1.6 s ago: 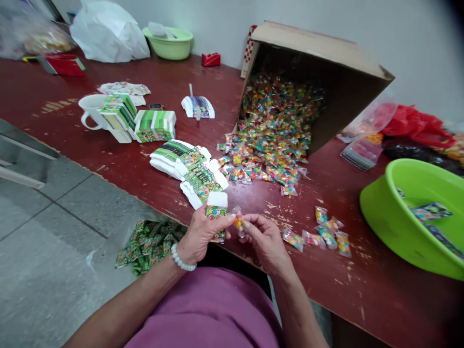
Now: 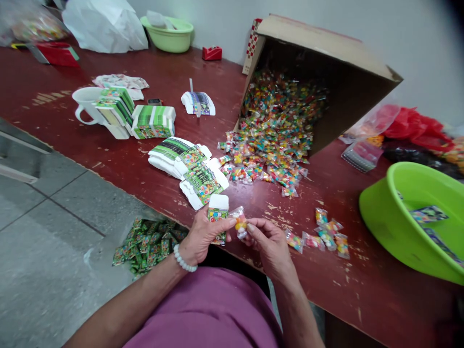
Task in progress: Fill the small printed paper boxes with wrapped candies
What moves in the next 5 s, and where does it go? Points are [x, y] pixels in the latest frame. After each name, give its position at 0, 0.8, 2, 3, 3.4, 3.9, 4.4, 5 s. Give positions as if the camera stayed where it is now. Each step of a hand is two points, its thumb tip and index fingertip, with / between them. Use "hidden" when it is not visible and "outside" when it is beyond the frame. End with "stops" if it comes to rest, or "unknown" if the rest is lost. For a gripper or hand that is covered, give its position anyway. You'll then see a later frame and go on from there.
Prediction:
green printed paper box: [218, 217] [230, 235] [225, 241] [223, 250] [217, 247] [191, 251] hidden hidden
clear packet of colorful candy: [240, 223] [251, 232] hidden hidden hidden hidden hidden hidden
green printed paper box: [204, 184] [204, 184] [204, 184] [204, 184] [204, 184] [204, 184] [204, 187] [199, 193]
left hand: [239, 220]/[229, 210] [242, 254]/[246, 236] [232, 213]/[244, 227] [233, 225]/[241, 219] [228, 221]/[239, 218] [194, 220]/[204, 220] [138, 228]/[142, 219] [175, 204]/[179, 194]
right hand: [249, 225]/[246, 225] [259, 227]/[255, 229] [246, 231]/[244, 231] [231, 234]/[232, 238] [228, 237]/[224, 241] [190, 260]/[189, 227] [210, 194]/[224, 177] [215, 191]/[223, 188]

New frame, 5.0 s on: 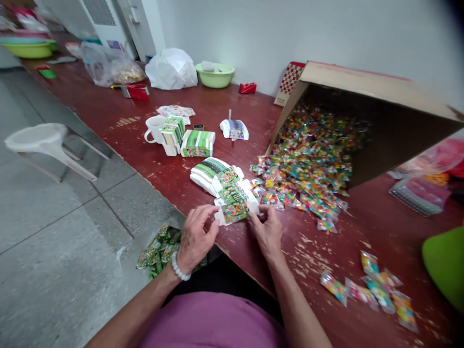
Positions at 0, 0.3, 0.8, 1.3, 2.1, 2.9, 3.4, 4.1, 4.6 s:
green printed paper box: [236, 211] [234, 247] [247, 273] [245, 258] [254, 270] [248, 273] [249, 275] [242, 283] [248, 277]
clear packet of colorful candy: [327, 225] [327, 225] [327, 225] [327, 225] [327, 225] [327, 225] [327, 225] [313, 224] [294, 227]
left hand: [215, 219]/[220, 210] [240, 238]/[246, 234] [249, 288]/[270, 282] [269, 265]/[262, 267] [259, 255]/[258, 250] [255, 238]/[265, 242] [258, 240]/[268, 247] [252, 269]/[248, 256] unknown
right hand: [250, 211]/[256, 209] [260, 230]/[257, 232] [266, 239]/[261, 238] [259, 249]/[251, 245] [270, 250]/[268, 253] [263, 255]/[261, 256] [266, 256]/[262, 262] [314, 236]/[310, 225] [302, 227]/[304, 228]

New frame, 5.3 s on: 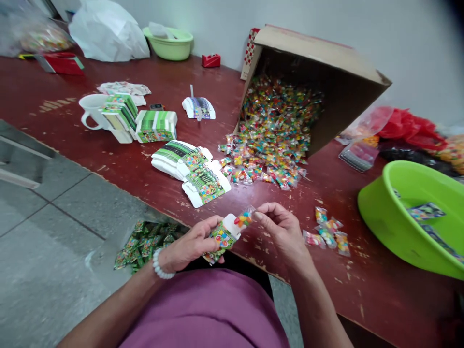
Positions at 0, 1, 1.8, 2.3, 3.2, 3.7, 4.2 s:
green printed paper box: [220, 240] [214, 237] [221, 241] [222, 244] [205, 246] [207, 250] [203, 246]
left hand: [228, 246]/[237, 229] [220, 219]/[224, 217] [229, 217]/[227, 209] [234, 219]/[237, 214] [214, 224]/[227, 219] [216, 228]/[229, 223] [204, 220]/[213, 220]
right hand: [256, 213]/[258, 214] [231, 232]/[227, 234] [235, 229]/[233, 228] [231, 230]/[229, 229] [216, 235]/[213, 233] [216, 234]/[216, 239] [203, 258]/[205, 220]

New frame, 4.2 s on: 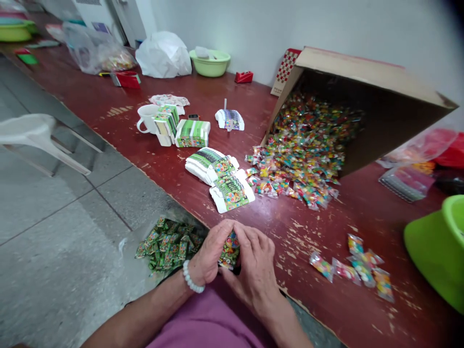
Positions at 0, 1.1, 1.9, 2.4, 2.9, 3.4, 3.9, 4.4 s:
green printed paper box: [232, 191] [229, 195] [240, 257] [247, 254] [247, 256] [248, 259] [250, 263] [259, 244]
left hand: [233, 225]/[240, 226] [178, 231]/[169, 221] [237, 271]/[258, 263] [250, 260]/[264, 257] [255, 281]/[256, 272] [260, 279]/[263, 272] [264, 286]/[263, 275] [258, 243]/[250, 222]
right hand: [227, 262]/[235, 225] [246, 197]/[251, 197] [259, 227]/[253, 226] [260, 240]/[258, 232] [261, 257]/[259, 256] [259, 258]/[260, 262] [257, 268]/[260, 265] [269, 236]/[266, 244]

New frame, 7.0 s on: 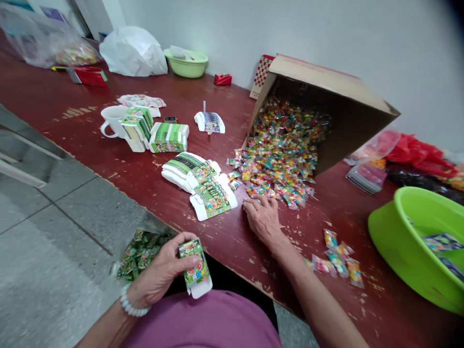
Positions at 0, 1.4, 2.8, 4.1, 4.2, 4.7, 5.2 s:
green printed paper box: [194, 266] [220, 260] [220, 263] [212, 268] [212, 267] [210, 269] [155, 268]
clear packet of colorful candy: [246, 202] [230, 245] hidden hidden hidden hidden hidden
left hand: [203, 257]/[201, 242] [228, 234]/[235, 246] [225, 234]/[233, 226] [223, 241]/[234, 240] [222, 242]/[235, 240] [213, 235]/[223, 235] [159, 249]/[169, 244]
right hand: [248, 207]/[243, 205] [239, 254]/[232, 252] [236, 249]/[237, 233] [223, 253]/[223, 254] [222, 250]/[223, 255] [208, 276]/[212, 240] [191, 263]/[202, 226]

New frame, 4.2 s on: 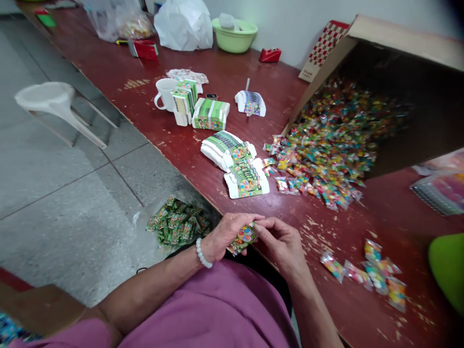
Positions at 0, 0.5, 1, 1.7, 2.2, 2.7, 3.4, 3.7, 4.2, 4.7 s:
green printed paper box: [243, 238] [241, 239] [191, 226] hidden hidden hidden hidden hidden hidden hidden
green printed paper box: [246, 180] [246, 180] [246, 180] [246, 179] [246, 178] [250, 221] [256, 224] [266, 216] [259, 234] [256, 237]
left hand: [257, 218]/[266, 220] [248, 210]/[256, 213] [196, 211]/[203, 210] [239, 194]/[238, 177] [242, 190]/[238, 180] [256, 241]/[261, 221] [273, 238]/[268, 239] [273, 233]/[268, 221] [266, 225]/[265, 213] [270, 224]/[258, 213]
right hand: [254, 226]/[254, 230] [236, 244]/[246, 214] [223, 230]/[236, 200] [251, 190]/[266, 185] [250, 191]/[269, 180] [275, 208]/[271, 212] [268, 228]/[267, 201] [280, 215]/[269, 218] [277, 217]/[270, 219] [275, 223]/[273, 229]

